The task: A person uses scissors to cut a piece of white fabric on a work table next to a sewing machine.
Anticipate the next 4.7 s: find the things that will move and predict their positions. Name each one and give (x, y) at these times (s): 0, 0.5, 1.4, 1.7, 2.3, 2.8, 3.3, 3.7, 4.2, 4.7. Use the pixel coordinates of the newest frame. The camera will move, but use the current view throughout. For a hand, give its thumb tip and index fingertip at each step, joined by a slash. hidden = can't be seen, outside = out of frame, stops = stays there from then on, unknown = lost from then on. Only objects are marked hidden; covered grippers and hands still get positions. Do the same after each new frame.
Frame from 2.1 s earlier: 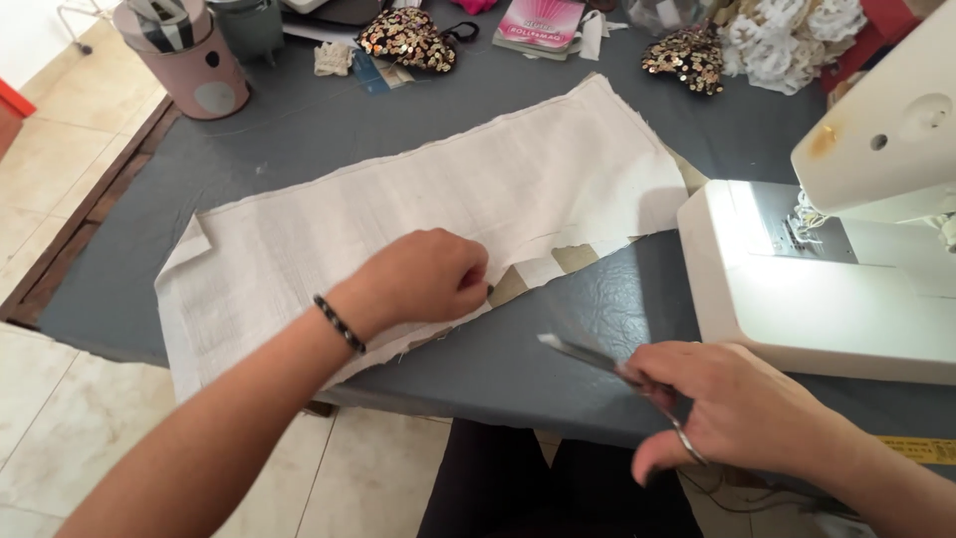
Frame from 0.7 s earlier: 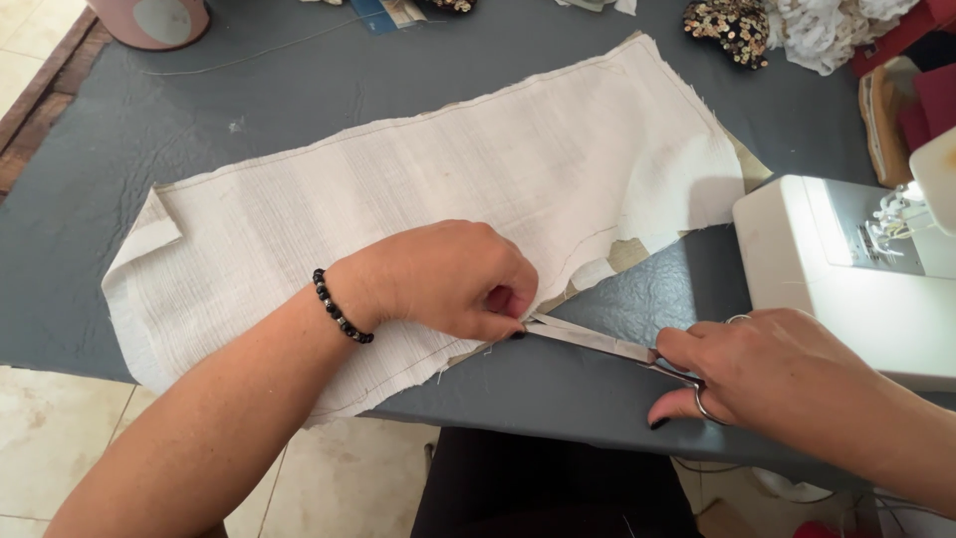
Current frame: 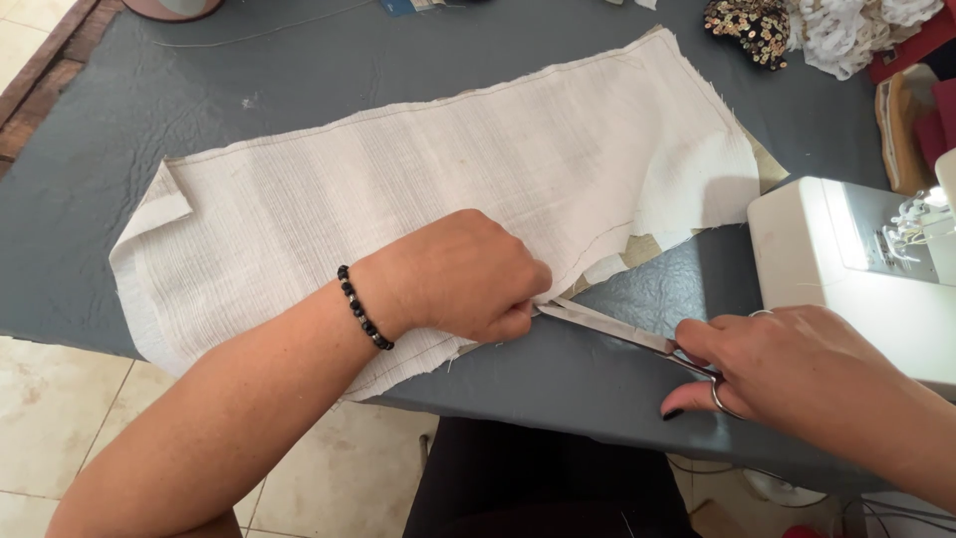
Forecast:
silver metal scissors: (647, 339) (639, 344) (627, 339) (627, 340) (621, 337) (626, 330) (630, 338) (629, 336) (644, 331) (621, 329)
left hand: (519, 296)/(487, 294) (513, 279)/(488, 287) (496, 297)/(460, 294) (496, 295)/(465, 296) (499, 299)/(477, 303) (498, 297)/(480, 303) (500, 297)/(480, 302) (500, 298)/(477, 301) (506, 293)/(485, 299) (506, 294)/(486, 299)
right hand: (669, 414)/(719, 359) (665, 425)/(714, 364) (655, 414)/(704, 359) (656, 412)/(705, 359) (650, 407)/(703, 353) (657, 388)/(706, 344) (663, 400)/(710, 350) (660, 406)/(706, 351) (678, 405)/(735, 347) (656, 391)/(709, 341)

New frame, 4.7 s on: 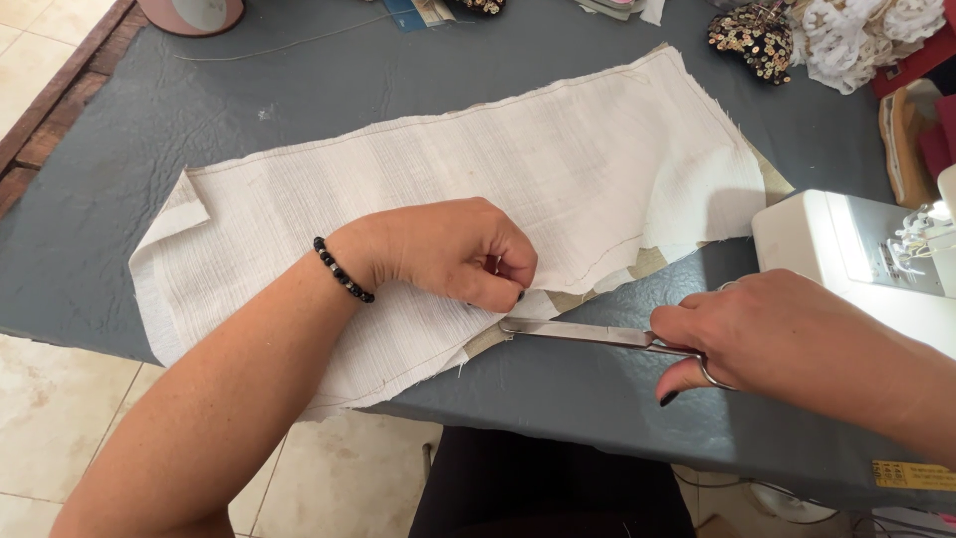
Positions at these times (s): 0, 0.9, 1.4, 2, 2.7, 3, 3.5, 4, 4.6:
white striped fabric piece: (451, 191) (463, 194) (496, 206) (485, 232) (469, 245) stops
silver metal scissors: (623, 336) (618, 344) (607, 342) (623, 349) (628, 353) (619, 348) (614, 343) (625, 351) (601, 349)
left hand: (509, 299)/(489, 303) (513, 301)/(484, 299) (455, 319)/(457, 354) (483, 350)/(481, 355) (471, 341)/(473, 355) (478, 338)/(475, 353) (476, 335)/(475, 356) (468, 333)/(469, 350) (469, 331)/(471, 348)
right hand: (658, 399)/(711, 348) (648, 404)/(691, 357) (643, 413)/(691, 362) (661, 412)/(711, 368) (667, 437)/(706, 371) (654, 416)/(697, 362) (652, 383)/(691, 350) (668, 432)/(692, 357) (645, 410)/(688, 356)

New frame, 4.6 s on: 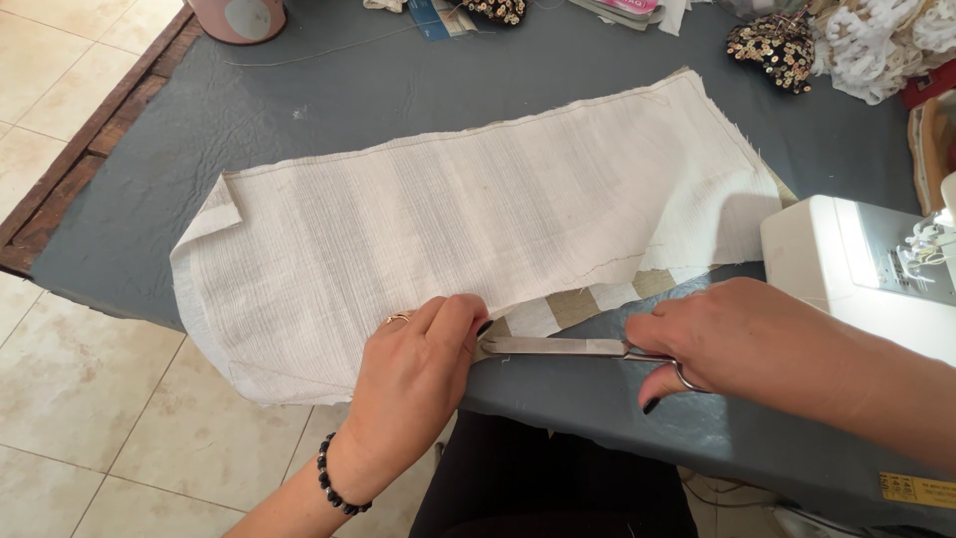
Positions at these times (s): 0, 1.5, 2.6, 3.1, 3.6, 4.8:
white striped fabric piece: (474, 230) (484, 234) (472, 207) (450, 229) (445, 260) (487, 261)
silver metal scissors: (602, 347) (524, 139) (511, 33) stops
left hand: (468, 315)/(469, 331) (490, 350)/(494, 321) (232, 317)/(298, 287) (238, 270)/(279, 232) (354, 326)/(385, 300) (473, 354)/(470, 351)
right hand: (640, 406)/(683, 355) (567, 165)/(571, 145) (691, 292)/(643, 250) (677, 414)/(631, 391) (672, 472)/(647, 449) (583, 362)/(561, 344)

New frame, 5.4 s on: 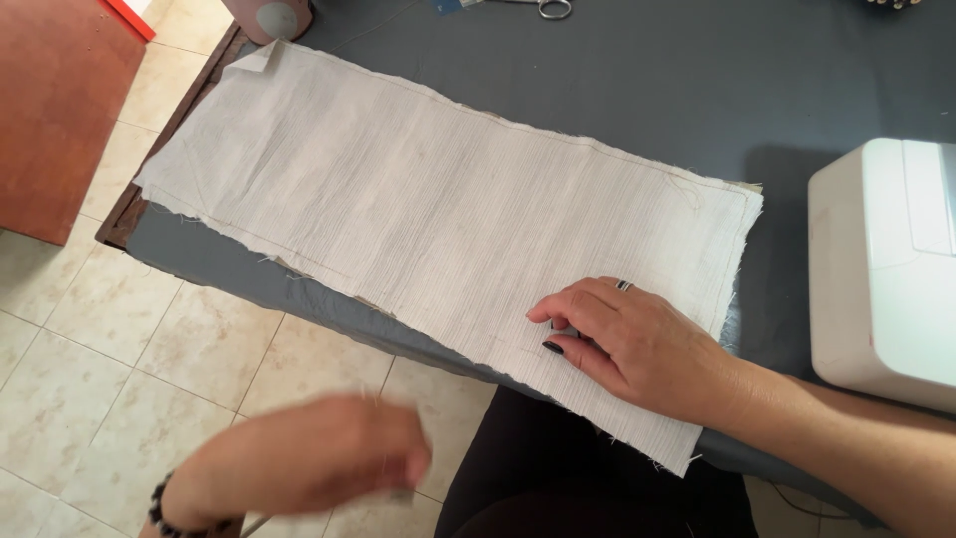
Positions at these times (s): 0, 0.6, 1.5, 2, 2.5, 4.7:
white striped fabric piece: (460, 236) (460, 248) (459, 241) (462, 246) (461, 254) (514, 224)
left hand: (411, 474)/(408, 484) (377, 311)/(379, 306) (447, 380)/(402, 369) (498, 473)/(475, 404) (271, 305)/(239, 285) (364, 82)/(395, 21)
right hand: (559, 339)/(536, 320) (561, 345)/(537, 326) (558, 343)/(536, 323) (559, 346)/(536, 326) (553, 358)/(535, 333) (592, 523)/(570, 496)

